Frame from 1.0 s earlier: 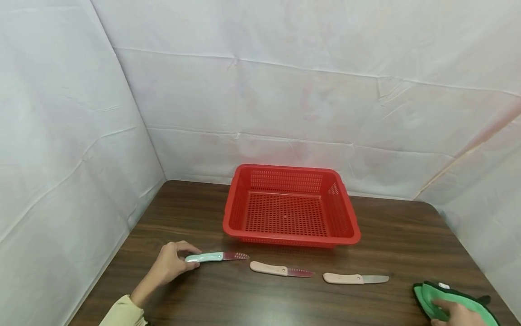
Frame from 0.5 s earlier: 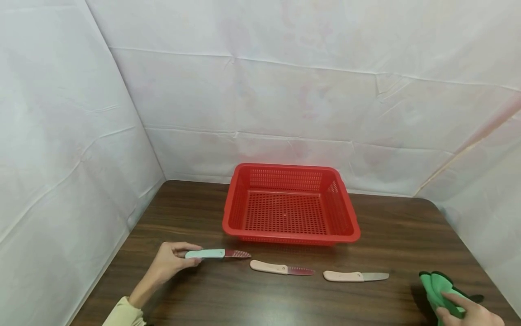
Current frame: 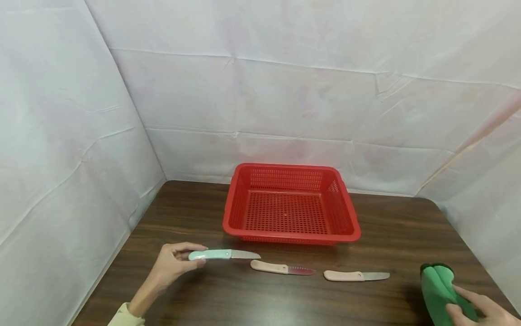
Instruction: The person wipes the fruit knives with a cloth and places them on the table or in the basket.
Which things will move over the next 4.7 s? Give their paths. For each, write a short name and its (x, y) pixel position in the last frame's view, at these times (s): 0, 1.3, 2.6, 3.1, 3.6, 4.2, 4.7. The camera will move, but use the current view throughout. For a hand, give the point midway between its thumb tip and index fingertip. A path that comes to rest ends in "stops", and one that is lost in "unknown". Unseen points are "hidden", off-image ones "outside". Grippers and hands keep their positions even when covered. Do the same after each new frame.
mint-handled fruit knife: (225, 254) (259, 267) (268, 270) (259, 270) (270, 277) (270, 278) (259, 275)
green cloth with black trim: (444, 297) (362, 267) (309, 273) (324, 276) (319, 264) (307, 277) (319, 281)
left hand: (200, 258) (227, 270) (235, 275) (224, 277) (236, 281) (238, 281) (224, 281)
right hand: (456, 294) (384, 260) (302, 298) (325, 294) (324, 274) (302, 298) (318, 302)

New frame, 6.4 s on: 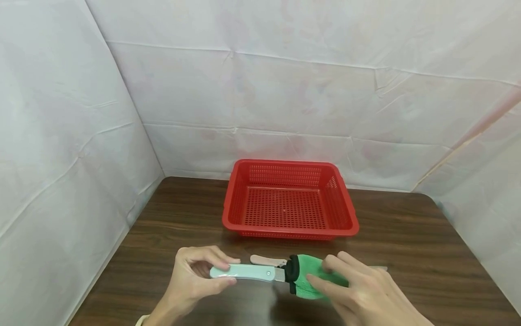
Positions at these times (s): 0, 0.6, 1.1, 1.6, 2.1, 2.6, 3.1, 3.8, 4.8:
green cloth with black trim: (314, 273) (323, 273) (314, 266) (310, 274) (325, 276) (338, 276) (338, 273) (331, 264) (305, 278)
left hand: (229, 280) (226, 281) (233, 283) (233, 280) (225, 278) (224, 264) (226, 265) (234, 274) (235, 275)
right hand: (312, 296) (323, 291) (314, 280) (306, 294) (326, 292) (341, 287) (344, 282) (332, 269) (296, 303)

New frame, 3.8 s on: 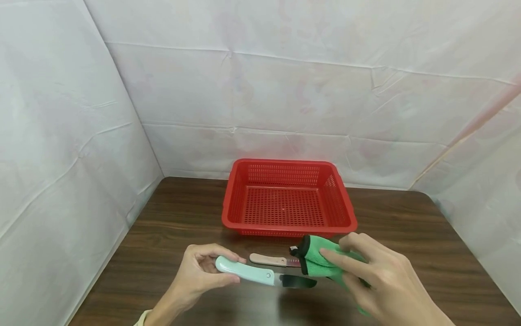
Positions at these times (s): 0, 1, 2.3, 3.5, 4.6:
green cloth with black trim: (329, 259) (304, 274) (310, 268) (317, 274) (311, 267)
left hand: (234, 271) (235, 271) (235, 273) (224, 270) (234, 274)
right hand: (331, 264) (296, 298) (307, 282) (315, 294) (309, 280)

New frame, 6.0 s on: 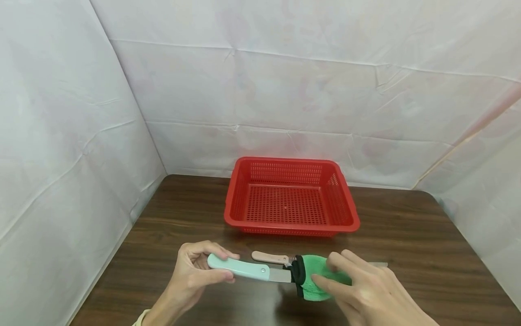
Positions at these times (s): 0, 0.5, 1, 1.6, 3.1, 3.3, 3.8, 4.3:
mint-handled fruit knife: (260, 272) (260, 273) (257, 272) (272, 274) (255, 269) (254, 264) (259, 244) (264, 223)
green cloth with black trim: (320, 273) (323, 269) (333, 258) (309, 269) (328, 271) (333, 270) (339, 272) (344, 274)
left hand: (226, 271) (226, 272) (223, 272) (238, 273) (221, 269) (221, 264) (230, 245) (240, 223)
right hand: (317, 295) (323, 285) (333, 272) (305, 286) (330, 287) (335, 286) (342, 285) (349, 282)

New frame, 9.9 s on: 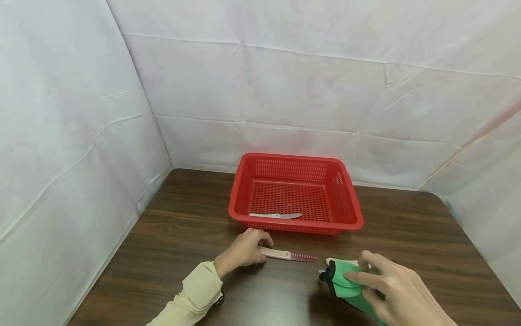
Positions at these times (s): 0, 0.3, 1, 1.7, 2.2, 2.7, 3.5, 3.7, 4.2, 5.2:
green cloth with black trim: (352, 283) (352, 284) (355, 285) (359, 283) (352, 273) (344, 261) (318, 270) (319, 272) (331, 275) (324, 270)
peach-handled fruit knife: (286, 255) (286, 255) (283, 254) (276, 246) (276, 252) (283, 264) (284, 273) (284, 275) (275, 275) (280, 279)
left hand: (268, 255) (269, 255) (267, 254) (261, 247) (255, 251) (258, 264) (260, 270) (259, 272) (245, 272) (252, 277)

